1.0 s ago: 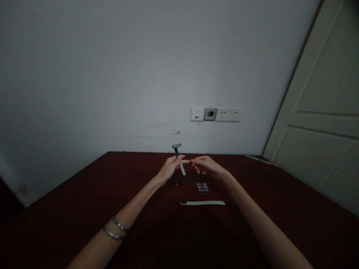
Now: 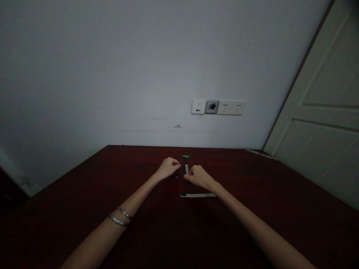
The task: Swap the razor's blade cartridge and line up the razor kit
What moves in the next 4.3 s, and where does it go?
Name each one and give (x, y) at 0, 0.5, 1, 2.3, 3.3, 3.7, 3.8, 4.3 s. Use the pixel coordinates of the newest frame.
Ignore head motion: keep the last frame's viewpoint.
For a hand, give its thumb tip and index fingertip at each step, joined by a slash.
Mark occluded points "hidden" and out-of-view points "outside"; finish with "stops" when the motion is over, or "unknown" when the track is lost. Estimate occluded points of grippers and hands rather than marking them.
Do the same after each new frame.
black and silver razor: (187, 167) (188, 176) (186, 177) (187, 181) (184, 170) stops
small dark blade cartridge: (176, 177) (176, 177) (176, 176) (193, 177) (203, 179) stops
left hand: (181, 166)/(182, 168) (176, 177)/(176, 176) (175, 177)/(175, 177) (190, 174)/(189, 177) (199, 185)/(201, 176) stops
right hand: (186, 176)/(191, 181) (185, 184)/(189, 181) (185, 183)/(189, 184) (193, 175)/(192, 177) (204, 177)/(203, 179) stops

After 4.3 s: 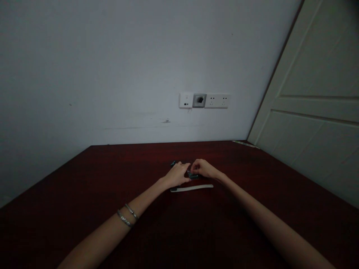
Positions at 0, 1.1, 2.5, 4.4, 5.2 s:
black and silver razor: (174, 165) (176, 165) (235, 165) (238, 170) (238, 170)
long white-handled brush: (192, 188) (192, 188) (192, 188) (191, 187) (193, 176)
clear plastic cartridge case: (193, 174) hidden (192, 172) (254, 172) (254, 174)
left hand: (190, 181)/(191, 168) (168, 162)/(174, 162) (190, 178)/(191, 164) (195, 189)/(193, 184) (190, 174)/(188, 175)
right hand: (194, 171)/(191, 173) (178, 171)/(178, 171) (231, 169)/(230, 166) (260, 178)/(253, 168) (202, 178)/(205, 179)

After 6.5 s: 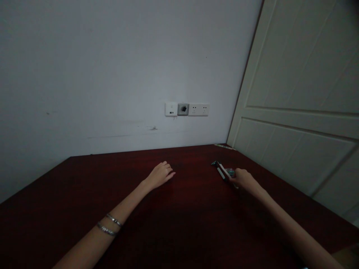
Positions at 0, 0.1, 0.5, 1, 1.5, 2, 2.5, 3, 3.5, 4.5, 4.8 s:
left hand: (175, 174)/(172, 174) (175, 173)/(171, 174) (173, 172)/(168, 175) (162, 173)/(159, 176) (144, 179)/(145, 174) (144, 180)/(144, 173) (144, 179)/(144, 173) (144, 179)/(144, 173) (143, 179)/(144, 173) (143, 178)/(144, 173) (143, 176)/(144, 172)
right hand: (231, 179)/(233, 178) (231, 179)/(233, 177) (230, 177)/(232, 176) (212, 168)/(213, 169) (184, 172)/(183, 168) stops

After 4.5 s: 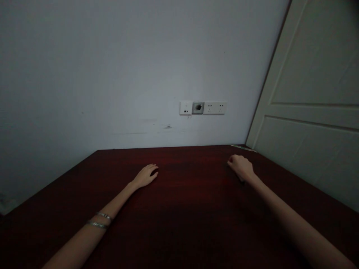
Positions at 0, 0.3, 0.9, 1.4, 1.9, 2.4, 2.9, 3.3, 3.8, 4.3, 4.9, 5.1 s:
black and silver razor: (235, 169) (235, 168) (231, 167) (195, 155) (187, 158) (165, 173) (168, 176) (171, 176) stops
long white-handled brush: (246, 177) (246, 177) (246, 177) (246, 177) (246, 177) (246, 177) (246, 177) (246, 176) (246, 177) (245, 177) (196, 179) (188, 180)
left hand: (158, 173)/(158, 168) (157, 171)/(158, 167) (159, 167)/(160, 165) (186, 159)/(187, 159) (188, 156)/(188, 161) (167, 170)/(166, 174) (170, 173)/(167, 176) (172, 174)/(169, 173) (174, 172)/(168, 174) stops
right hand: (228, 162)/(230, 163) (235, 171)/(237, 169) (232, 170)/(235, 170) (197, 159)/(198, 161) (189, 165)/(190, 164) (229, 170)/(229, 170) (243, 177)/(247, 179) (245, 179)/(250, 181) (247, 179)/(252, 183) (245, 180)/(249, 185) (199, 181)/(201, 185) (191, 183)/(193, 185)

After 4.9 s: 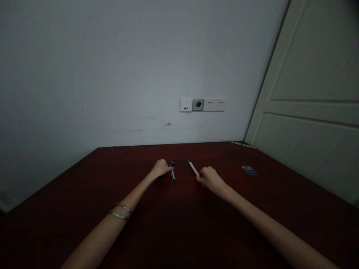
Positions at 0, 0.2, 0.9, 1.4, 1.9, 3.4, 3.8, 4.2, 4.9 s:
long white-handled brush: (197, 173) (190, 175) (185, 175) stops
clear plastic cartridge case: (250, 170) (250, 170) (250, 170) (250, 170) (249, 170) (201, 169) (197, 170) (195, 169) (194, 171)
left hand: (173, 168)/(168, 173) (173, 167)/(168, 172) (173, 165)/(169, 172) (175, 161)/(171, 169) (188, 161)/(185, 166) (200, 178)/(197, 166) (196, 177)/(193, 167) (194, 175)/(191, 166) (189, 169)/(186, 162)
right hand: (199, 177)/(201, 180) (191, 179)/(194, 181) (186, 180)/(189, 182) (216, 167)/(210, 164) (258, 174)/(243, 161) (206, 175)/(199, 155) (205, 177)/(198, 157) (210, 172)/(207, 159) (206, 172)/(201, 162)

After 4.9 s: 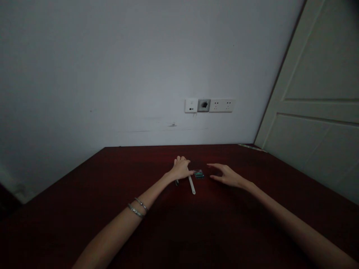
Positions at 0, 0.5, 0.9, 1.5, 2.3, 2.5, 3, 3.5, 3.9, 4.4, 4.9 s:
black and silver razor: (177, 179) (177, 179) (177, 179) (177, 179) (177, 179) (177, 179) (176, 174) (176, 174) (176, 173) (181, 161) (190, 161)
left hand: (193, 172)/(190, 164) (152, 162)/(157, 159) (146, 162)/(152, 159) (146, 163)/(152, 161) (148, 164)/(153, 162) (151, 164)/(153, 163) (179, 172)/(172, 174) (178, 176)/(174, 178) (178, 176)/(174, 179) (183, 166)/(177, 171) (190, 168)/(186, 173)
right hand: (211, 176)/(206, 165) (215, 163)/(216, 158) (216, 162)/(218, 157) (216, 163)/(217, 161) (217, 164)/(217, 162) (217, 164)/(217, 162) (217, 164)/(216, 162) (217, 164)/(216, 161) (217, 164)/(216, 162) (208, 157)/(204, 154) (192, 161)/(188, 159)

